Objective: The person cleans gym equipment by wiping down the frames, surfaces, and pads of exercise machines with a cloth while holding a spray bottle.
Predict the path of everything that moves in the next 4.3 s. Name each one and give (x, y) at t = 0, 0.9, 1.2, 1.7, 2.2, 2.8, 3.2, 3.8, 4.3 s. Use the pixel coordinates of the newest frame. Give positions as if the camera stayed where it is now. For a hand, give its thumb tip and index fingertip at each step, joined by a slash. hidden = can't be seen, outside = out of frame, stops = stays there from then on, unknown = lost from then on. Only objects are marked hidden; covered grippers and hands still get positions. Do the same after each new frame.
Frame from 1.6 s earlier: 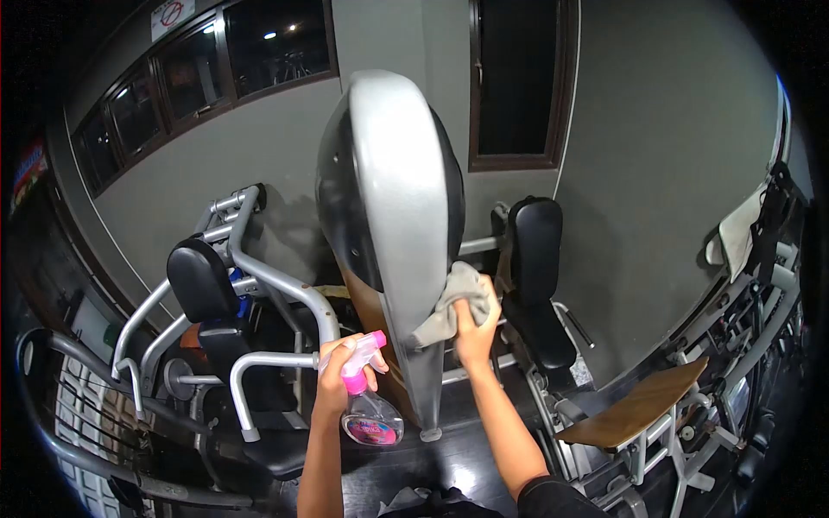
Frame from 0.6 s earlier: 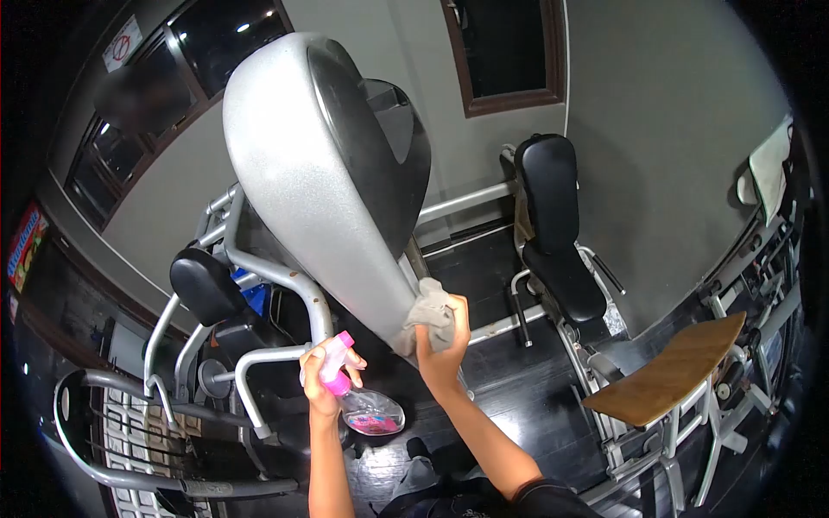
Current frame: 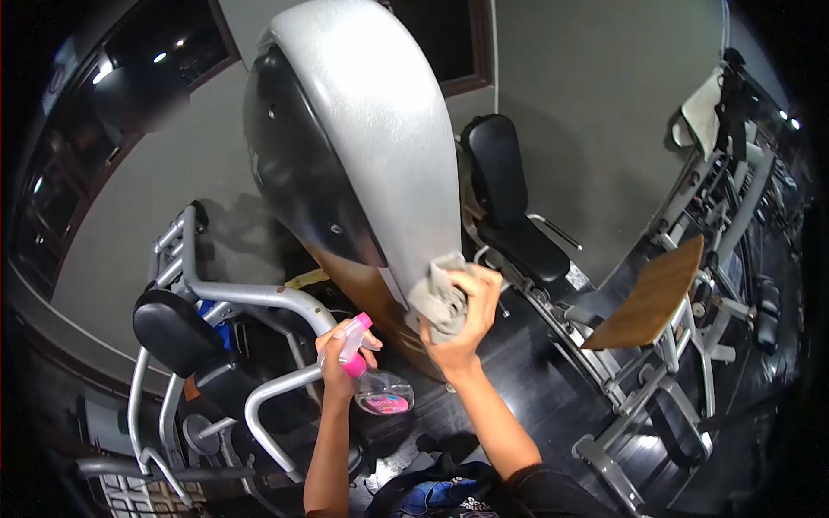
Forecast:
clear spray bottle with pink nozzle: (373, 379) (384, 382) (387, 380) (393, 374) (394, 374) (422, 392) (425, 399) (427, 404) (420, 407)
gray cleaning cloth: (438, 298) (467, 333) (468, 306) (461, 333) (453, 355) (454, 365) (459, 328) (442, 366) (462, 351)
left hand: (335, 330)/(370, 337) (368, 337)/(396, 344) (368, 341)/(393, 348) (372, 337)/(391, 346) (376, 342)/(389, 347) (402, 363)/(418, 368) (406, 372)/(421, 377) (409, 379)/(423, 381) (403, 382)/(416, 386)
right hand: (422, 299)/(445, 271) (470, 323)/(471, 315) (469, 290)/(463, 291) (458, 333)/(464, 326) (450, 352)/(463, 348) (457, 359)/(464, 355) (461, 323)/(461, 314) (448, 363)/(459, 356) (463, 345)/(459, 340)

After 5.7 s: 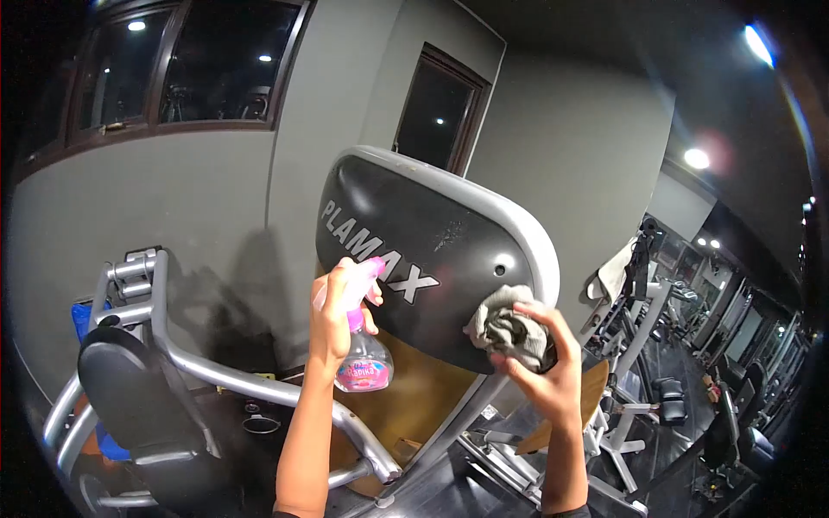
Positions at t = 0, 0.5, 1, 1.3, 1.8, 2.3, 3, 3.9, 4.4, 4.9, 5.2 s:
clear spray bottle with pink nozzle: (361, 344) (331, 331) (323, 312) (332, 310) (335, 308) (331, 307) (317, 305) (308, 305) (328, 308) (340, 314) (351, 316)
gray cleaning cloth: (509, 328) (460, 217) (472, 207) (418, 187) (403, 166) (424, 183) (382, 182) (395, 236) (420, 242) (447, 249) (474, 209)
left hand: (339, 257)/(375, 281) (311, 264)/(343, 283) (309, 255)/(339, 272) (314, 255)/(347, 270) (316, 256)/(350, 269) (310, 256)/(343, 271) (300, 253)/(331, 264) (293, 254)/(323, 265) (316, 254)/(349, 268) (336, 257)/(367, 272) (351, 261)/(379, 276)
right hand: (501, 360)/(519, 312) (452, 229)/(463, 200) (472, 215)/(478, 188) (421, 197)/(428, 171) (405, 182)/(401, 156) (426, 189)/(428, 167) (383, 190)/(385, 167) (399, 251)/(389, 230) (427, 262)/(417, 234) (452, 267)/(446, 236) (476, 226)/(470, 194)

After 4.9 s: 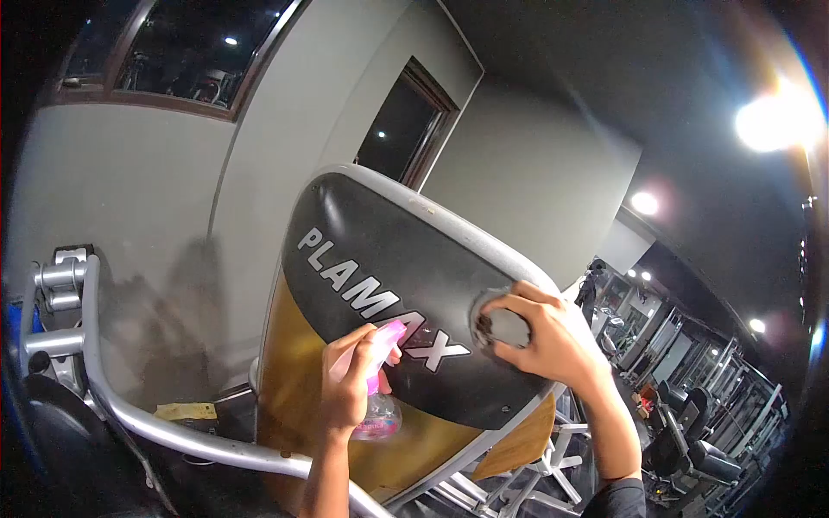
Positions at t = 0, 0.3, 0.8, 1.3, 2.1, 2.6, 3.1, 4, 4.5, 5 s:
clear spray bottle with pink nozzle: (376, 399) (392, 402) (414, 408) (408, 408) (305, 389) (272, 383) (274, 387) (304, 395) (319, 398) (333, 401)
gray cleaning cloth: (500, 324) (524, 280) (554, 319) (558, 326) (330, 290) (317, 301) (320, 336) (400, 291) (428, 303) (420, 338)
left hand: (372, 331)/(399, 343) (393, 336)/(416, 349) (419, 344)/(439, 359) (410, 341)/(431, 355) (275, 317)/(312, 328) (239, 313)/(274, 320) (244, 316)/(277, 326) (294, 319)/(326, 339) (324, 324)/(351, 343) (347, 331)/(365, 349)
right hand: (506, 344)/(497, 309) (523, 298)/(523, 265) (549, 332)/(555, 301) (552, 337)/(558, 311) (337, 307)/(331, 279) (329, 322)/(324, 294) (334, 351)/(327, 329) (398, 321)/(393, 286) (425, 328)/(423, 293) (430, 362)/(418, 329)

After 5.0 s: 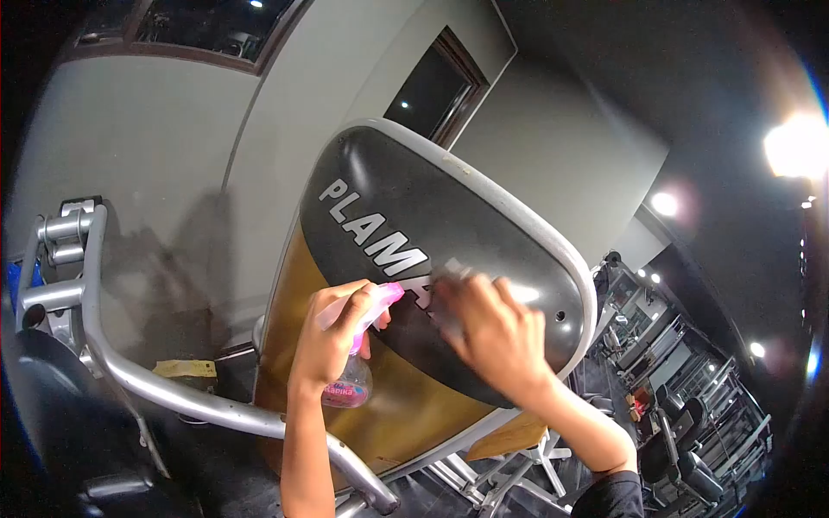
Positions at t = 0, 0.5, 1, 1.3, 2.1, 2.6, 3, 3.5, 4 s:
clear spray bottle with pink nozzle: (350, 364) (364, 371) (382, 378) (395, 385) (428, 393) (458, 396) (469, 415) (433, 448) (397, 462)
gray cleaning cloth: (448, 302) (478, 311) (516, 308) (495, 374) (524, 386) (546, 400) (574, 385) (498, 424) (449, 415)
left hand: (375, 286)/(389, 309) (396, 295)/(409, 322) (421, 305)/(430, 330) (441, 314)/(448, 337) (474, 332)/(474, 353) (492, 341)/(492, 354) (504, 352)/(491, 375) (466, 391)/(461, 404) (405, 398)/(411, 420)
right hand: (456, 329)/(448, 292) (478, 338)/(476, 302) (510, 341)/(514, 305) (507, 388)/(496, 366) (526, 405)/(535, 385) (539, 409)/(548, 393) (557, 392)/(583, 373) (487, 431)/(505, 415) (437, 427)/(461, 405)

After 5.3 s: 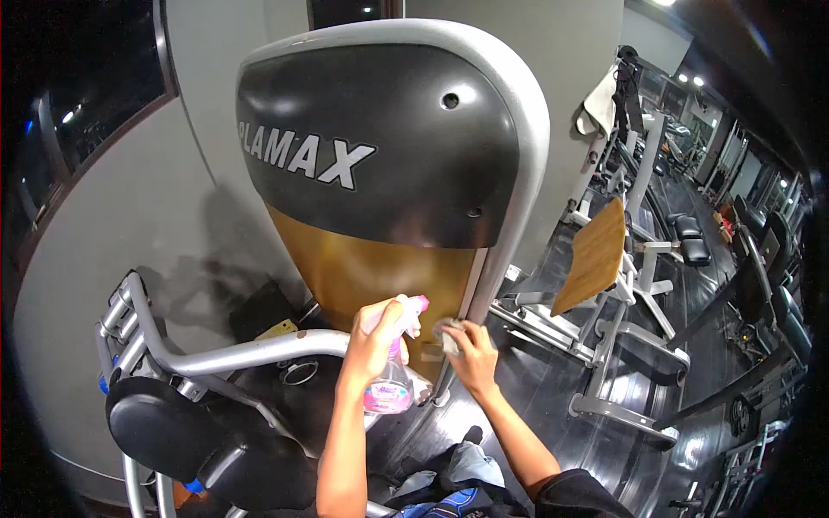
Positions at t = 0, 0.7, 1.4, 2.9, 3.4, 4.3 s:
clear spray bottle with pink nozzle: (390, 373) (439, 384) (449, 402) (457, 411) (454, 412) (459, 399)
gray cleaning cloth: (448, 335) (473, 315) (478, 343) (460, 360) (445, 358) (456, 376)
left hand: (400, 299)/(422, 310) (423, 321)/(443, 327) (431, 349)/(450, 358) (438, 385)/(447, 392) (434, 387)/(445, 393) (442, 371)/(450, 381)
right hand: (451, 351)/(447, 327) (461, 329)/(476, 308) (476, 338)/(478, 330) (445, 366)/(462, 352) (436, 365)/(451, 350) (459, 367)/(458, 367)

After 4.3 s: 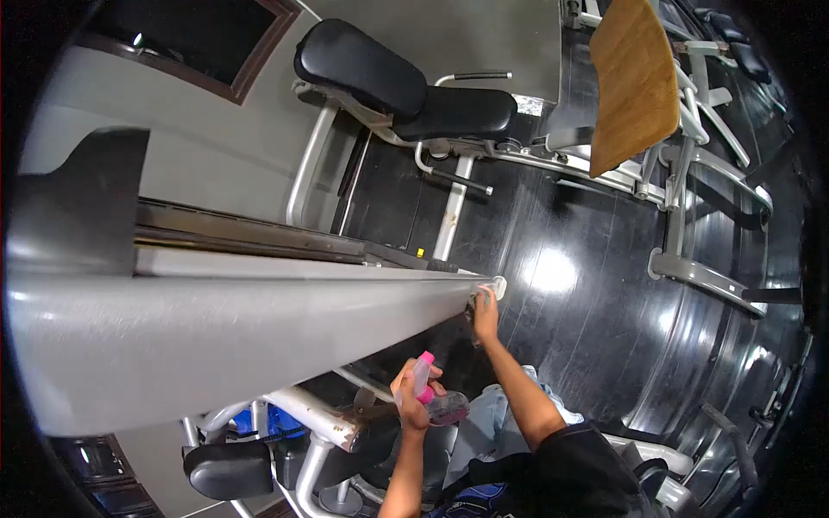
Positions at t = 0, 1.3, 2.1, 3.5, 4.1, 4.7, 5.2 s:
clear spray bottle with pink nozzle: (439, 400) (439, 381) (446, 387) (502, 500) (581, 470) (729, 391) (765, 252)
gray cleaning cloth: (477, 304) (474, 314) (454, 329) (622, 475) (682, 454) (768, 381) (789, 297)
left hand: (403, 373)/(430, 369) (401, 355)/(424, 352) (411, 358)/(436, 359) (513, 487)/(545, 466) (594, 434)/(614, 426) (760, 337)/(760, 327) (776, 197)/(773, 206)
right hand: (477, 293)/(478, 288) (485, 291)/(486, 297) (460, 312)/(446, 310) (633, 473)/(628, 459) (703, 448)/(698, 427) (784, 369)/(778, 359) (803, 291)/(794, 271)

